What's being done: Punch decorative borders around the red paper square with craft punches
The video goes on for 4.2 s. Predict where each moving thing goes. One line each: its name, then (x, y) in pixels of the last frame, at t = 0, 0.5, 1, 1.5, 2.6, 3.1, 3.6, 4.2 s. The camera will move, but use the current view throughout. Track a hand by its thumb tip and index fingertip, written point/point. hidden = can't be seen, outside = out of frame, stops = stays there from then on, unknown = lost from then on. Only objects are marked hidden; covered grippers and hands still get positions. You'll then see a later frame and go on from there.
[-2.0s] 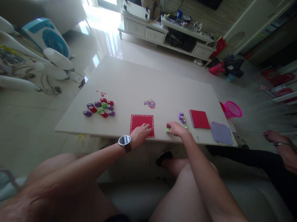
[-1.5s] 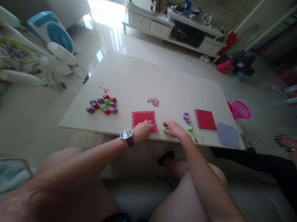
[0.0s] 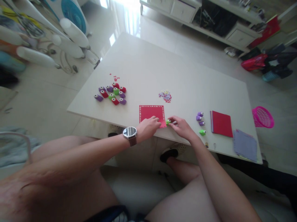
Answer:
left hand: (156, 127)/(157, 129) (157, 128)/(158, 128) (157, 128)/(158, 128) (158, 128)/(159, 128) (160, 127)/(158, 125) (170, 121)/(159, 123) (169, 121)/(158, 122) (163, 120)/(158, 123)
right hand: (169, 124)/(167, 122) (168, 126)/(166, 123) (169, 126)/(166, 124) (169, 126)/(166, 124) (165, 124)/(166, 122) (165, 123)/(170, 122) (163, 123)/(170, 123) (169, 123)/(173, 124)

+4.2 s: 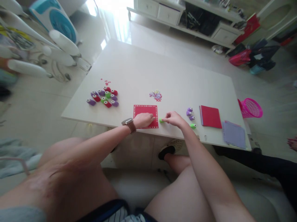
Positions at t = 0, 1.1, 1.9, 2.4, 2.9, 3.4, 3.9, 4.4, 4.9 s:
green craft punch: (161, 121) (166, 121) (167, 119) (166, 118) (165, 118) (158, 113) (140, 100) (126, 99) (123, 97)
left hand: (155, 118)/(151, 121) (153, 123)/(151, 121) (153, 123)/(151, 121) (153, 123)/(151, 121) (154, 122)/(153, 121) (162, 117)/(159, 113) (143, 103)/(142, 98) (128, 100)/(129, 99) (127, 99)/(129, 99)
right hand: (161, 120)/(165, 121) (166, 125)/(161, 122) (165, 122)/(161, 117) (166, 119)/(164, 113) (167, 121)/(165, 118) (159, 117)/(159, 114) (156, 114)/(153, 110) (155, 118)/(152, 117) (158, 120)/(156, 121)

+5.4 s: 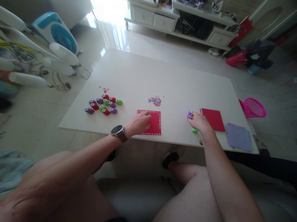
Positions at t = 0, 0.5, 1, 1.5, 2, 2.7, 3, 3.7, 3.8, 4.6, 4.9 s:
purple craft punch: (189, 117) (172, 124) (165, 126) (162, 127) (162, 127) (161, 128) stops
left hand: (149, 124)/(150, 123) (151, 138)/(153, 134) (151, 133)/(152, 135) (151, 133)/(152, 135) (151, 132)/(153, 135) (153, 134)/(153, 135) (153, 134)/(153, 134) (154, 131)/(152, 130) (154, 131)/(152, 130) (161, 127)/(152, 129) (162, 127)/(153, 127)
right hand: (189, 119)/(189, 118) (173, 125)/(171, 122) (168, 127)/(165, 126) (165, 128)/(162, 127) (166, 129)/(162, 128) (165, 130)/(161, 129) (165, 131)/(161, 130) (160, 129)/(161, 129) (160, 128)/(161, 129) (157, 129)/(161, 127) (158, 129)/(162, 126)

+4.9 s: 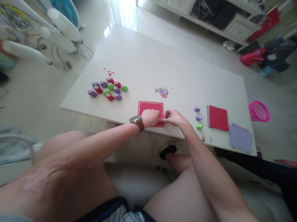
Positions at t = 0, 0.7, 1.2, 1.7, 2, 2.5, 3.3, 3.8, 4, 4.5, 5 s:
purple craft punch: (164, 121) (169, 119) (174, 120) (173, 120) (174, 120) (173, 119) (150, 100) (139, 97) (135, 96) (123, 93) (123, 93)
purple craft punch: (197, 109) (197, 109) (197, 109) (197, 109) (197, 109) (197, 109) (197, 109) (197, 109) (197, 109) (197, 108) (189, 109)
left hand: (166, 119)/(156, 118) (155, 121)/(156, 120) (155, 121)/(156, 120) (155, 121)/(156, 121) (155, 121)/(156, 121) (156, 120)/(157, 120) (149, 103)/(153, 101) (129, 96)/(134, 99) (127, 96)/(131, 99) (155, 120)/(157, 117) (154, 130)/(157, 121)
right hand: (162, 121)/(166, 119) (169, 122)/(169, 118) (176, 121)/(174, 119) (173, 122)/(167, 118) (173, 116)/(170, 106) (174, 121)/(172, 119) (165, 115)/(164, 109) (167, 116)/(164, 114) (167, 115)/(166, 114) (195, 111)/(195, 106) (190, 113)/(190, 109)

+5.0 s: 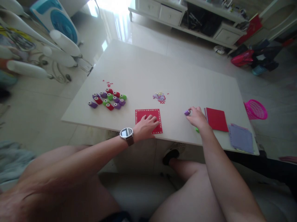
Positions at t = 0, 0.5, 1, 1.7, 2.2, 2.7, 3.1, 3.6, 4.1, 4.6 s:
purple craft punch: (187, 113) (175, 119) (171, 124) (166, 125) (165, 125) (164, 127) (163, 127) (163, 127) (164, 127) (168, 124)
left hand: (155, 136)/(157, 126) (154, 133)/(156, 132) (154, 129)/(156, 132) (155, 129)/(156, 132) (156, 130)/(156, 132) (158, 130)/(157, 129) (156, 128)/(154, 126) (159, 129)/(155, 126) (167, 124)/(156, 126) (158, 124)/(155, 126)
right hand: (189, 117)/(188, 112) (176, 122)/(175, 120) (173, 125)/(170, 123) (168, 125)/(165, 122) (167, 126)/(164, 123) (166, 129)/(161, 127) (164, 127)/(165, 126) (163, 127)/(164, 126) (163, 127)/(166, 125) (168, 125)/(169, 123)

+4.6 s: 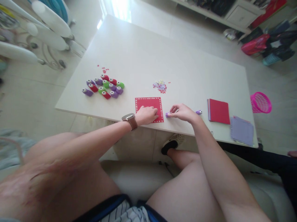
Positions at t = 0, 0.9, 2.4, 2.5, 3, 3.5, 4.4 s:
purple craft punch: (168, 115) (173, 112) (173, 113) (173, 113) (161, 107) (125, 94) (120, 93)
left hand: (158, 115)/(154, 117) (155, 116)/(154, 117) (155, 117)/(154, 118) (155, 117)/(155, 118) (167, 110)/(163, 108) (125, 95)/(127, 93) (156, 124)/(158, 120)
right hand: (167, 116)/(169, 114) (172, 114)/(170, 112) (171, 100)/(171, 97) (171, 109)/(172, 105) (163, 111)/(161, 109) (164, 113)/(161, 111) (199, 115)/(201, 110)

